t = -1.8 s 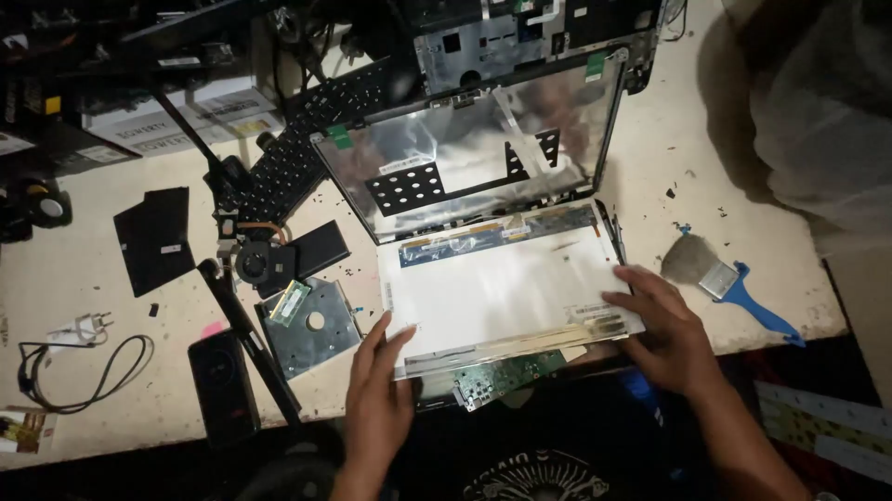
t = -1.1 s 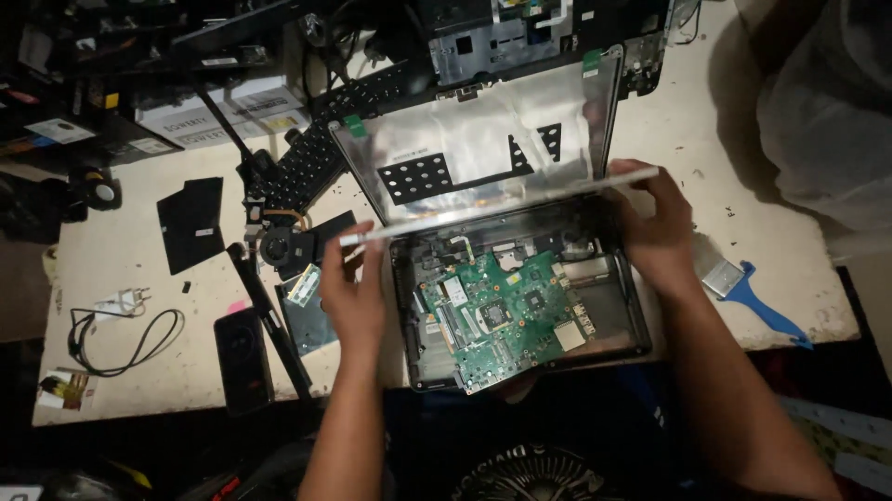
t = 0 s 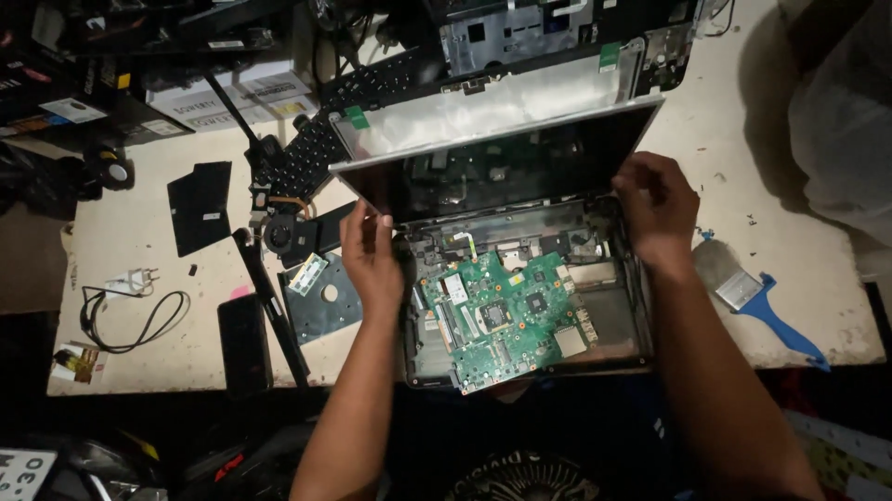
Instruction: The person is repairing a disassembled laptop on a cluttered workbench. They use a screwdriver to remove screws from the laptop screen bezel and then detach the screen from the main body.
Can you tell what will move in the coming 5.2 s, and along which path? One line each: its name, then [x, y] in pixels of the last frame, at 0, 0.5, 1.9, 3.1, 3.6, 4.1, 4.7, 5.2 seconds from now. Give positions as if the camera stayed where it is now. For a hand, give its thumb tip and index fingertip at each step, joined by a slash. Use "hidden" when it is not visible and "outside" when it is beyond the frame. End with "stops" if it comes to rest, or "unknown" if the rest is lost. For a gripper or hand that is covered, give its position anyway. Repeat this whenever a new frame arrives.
laptop LCD screen panel: [499, 167] [498, 161] [498, 148] [490, 148] [491, 148] [489, 145] [492, 148] [498, 164]
left hand: [383, 220]/[365, 197] [380, 221]/[353, 193] [379, 215]/[357, 179] [384, 221]/[348, 177] [385, 220]/[350, 176] [386, 222]/[349, 178] [385, 222]/[350, 179] [388, 220]/[356, 175]
right hand: [615, 175]/[632, 157] [617, 173]/[633, 153] [613, 181]/[624, 142] [611, 188]/[625, 157] [629, 179]/[625, 152] [623, 175]/[626, 143] [620, 182]/[623, 148] [626, 213]/[634, 189]

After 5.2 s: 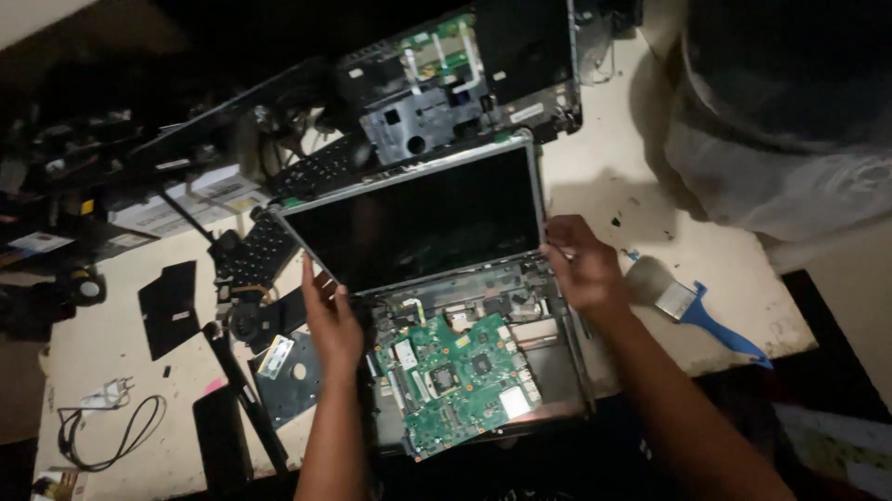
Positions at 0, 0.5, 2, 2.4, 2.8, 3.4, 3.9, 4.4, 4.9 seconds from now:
slim silver screwdriver: hidden [579, 294] [570, 283] [633, 314] [672, 309] [537, 228] [541, 215] [549, 202] [552, 204]
left hand: [336, 290]/[298, 256] [351, 306]/[308, 271] [381, 371]/[367, 346] [378, 381]/[368, 359] [400, 375]/[392, 353] [488, 254]/[489, 235] [494, 217]/[493, 208] [502, 204]/[495, 187] [505, 203]/[496, 187]
right hand: [545, 247]/[546, 225] [568, 268]/[575, 245] [576, 299]/[572, 271] [627, 324]/[626, 303] [677, 327]/[669, 298] [553, 230]/[533, 217] [568, 215]/[545, 205] [572, 203]/[560, 201] [577, 206]/[560, 194]

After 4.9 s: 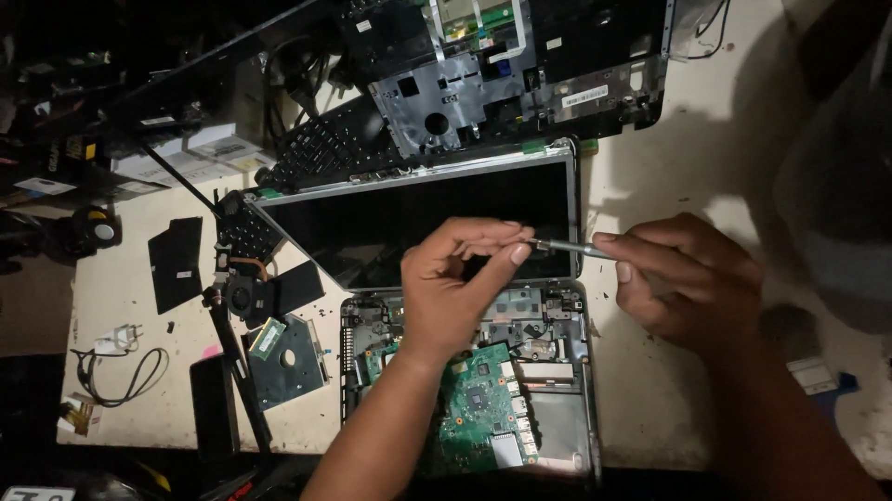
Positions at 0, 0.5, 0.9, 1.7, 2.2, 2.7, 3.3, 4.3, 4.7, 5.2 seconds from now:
slim silver screwdriver: [594, 250] [589, 258] [587, 263] [637, 198] [645, 199] [626, 190] [602, 241] [600, 244] [603, 247] [603, 251]
left hand: [526, 252]/[516, 231] [524, 256]/[516, 240] [524, 261]/[521, 247] [516, 234]/[505, 192] [551, 188]/[518, 159] [555, 195]/[523, 159] [534, 201]/[514, 146] [539, 182]/[508, 164] [538, 188]/[505, 178] [543, 186]/[500, 175]
right hand: [628, 258]/[607, 242] [617, 267]/[597, 245] [596, 266]/[571, 242] [679, 225]/[650, 196] [642, 206]/[638, 178] [632, 201]/[617, 173] [562, 246]/[595, 233] [566, 248]/[581, 226] stops

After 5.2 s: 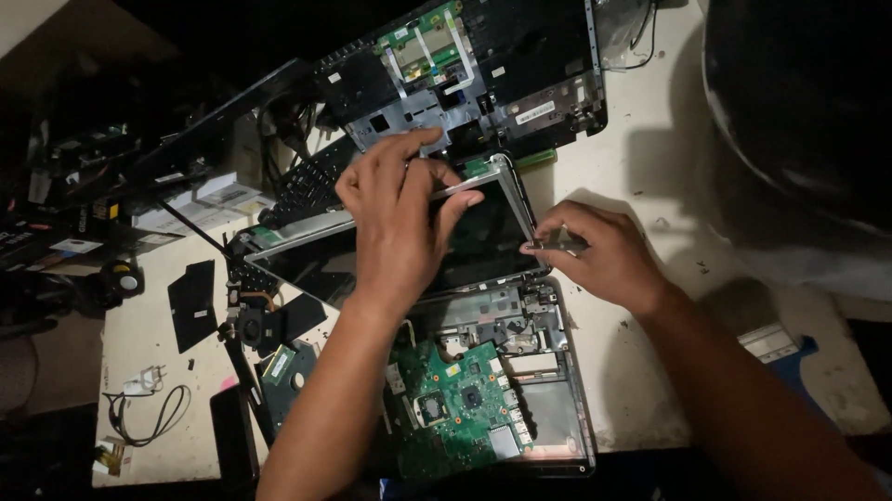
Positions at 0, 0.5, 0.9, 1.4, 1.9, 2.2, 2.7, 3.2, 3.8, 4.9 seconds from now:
laptop LCD screen panel: [404, 246] [404, 246] [403, 250] [414, 254] [421, 250] [420, 251] [423, 250] [423, 249] [420, 249] [415, 251]
slim silver screwdriver: [562, 246] [561, 250] [564, 252] [577, 266] [596, 244] [601, 211] [581, 192] [582, 191] [576, 196] [570, 206]
left hand: [484, 193]/[447, 188] [488, 195]/[453, 186] [488, 202]/[457, 193] [491, 220]/[464, 208] [489, 209]/[460, 201] [491, 206]/[464, 199] [495, 205]/[467, 196] [497, 203]/[468, 196] [493, 201]/[465, 194] [495, 205]/[473, 197]
right hand: [533, 246]/[539, 231] [535, 243]/[535, 226] [535, 240]/[536, 230] [535, 261]/[546, 247] [562, 231]/[567, 217] [585, 216]/[590, 195] [589, 193]/[582, 178] [594, 189]/[581, 175] [590, 185]/[571, 180] [578, 199]/[560, 191]

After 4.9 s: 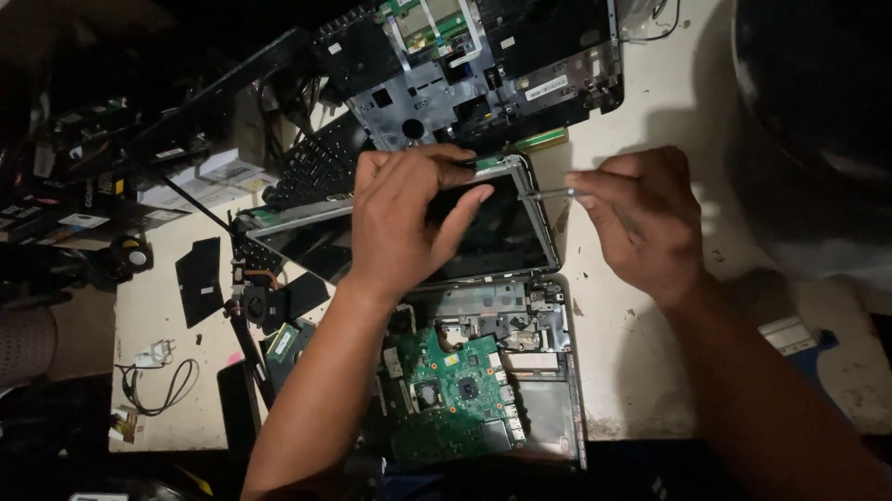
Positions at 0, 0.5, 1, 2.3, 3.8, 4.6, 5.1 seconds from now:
slim silver screwdriver: [576, 192] [558, 204] [557, 200] [591, 176] [597, 179] [591, 178] [588, 177]
left hand: [494, 189]/[470, 180] [499, 209]/[506, 199] [498, 208]/[496, 200] [475, 196]/[468, 178] [488, 190]/[471, 182] [490, 185]/[472, 178] [496, 195]/[473, 184]
right hand: [584, 185]/[565, 175] [569, 195]/[556, 185] [565, 192]/[555, 184] [597, 176]/[593, 161] [600, 172]/[578, 164] stops

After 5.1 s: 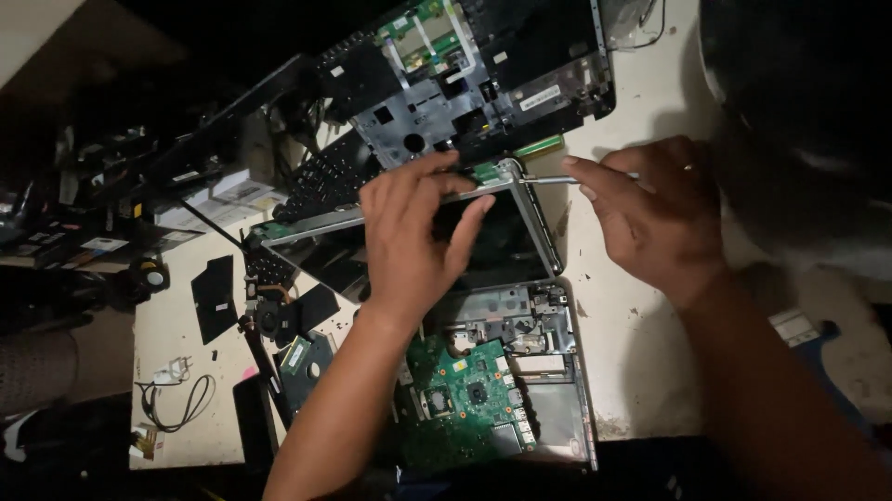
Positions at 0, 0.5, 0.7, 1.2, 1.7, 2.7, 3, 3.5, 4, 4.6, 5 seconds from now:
laptop LCD screen panel: [414, 249] [412, 251] [415, 249] [417, 242] [414, 245] [396, 243] stops
slim silver screwdriver: [578, 178] [574, 178] [573, 176] [574, 173] [574, 176] [551, 156] [547, 160] [552, 161] [546, 161] [554, 159] [554, 157]
left hand: [492, 199]/[468, 190] [491, 204]/[462, 191] [488, 203]/[458, 188] [484, 199]/[461, 181] [482, 202]/[463, 184] [465, 198]/[445, 181] [465, 195]/[446, 178] [464, 191]/[449, 177] stops
right hand: [589, 176]/[563, 166] [591, 177]/[559, 165] [589, 178]/[558, 164] [584, 172]/[558, 160] [580, 173]/[558, 161] [551, 167]/[566, 151] [552, 174]/[546, 155] [561, 162]/[566, 154] [554, 168]/[556, 141] [558, 171]/[564, 143] [557, 182]/[558, 150]

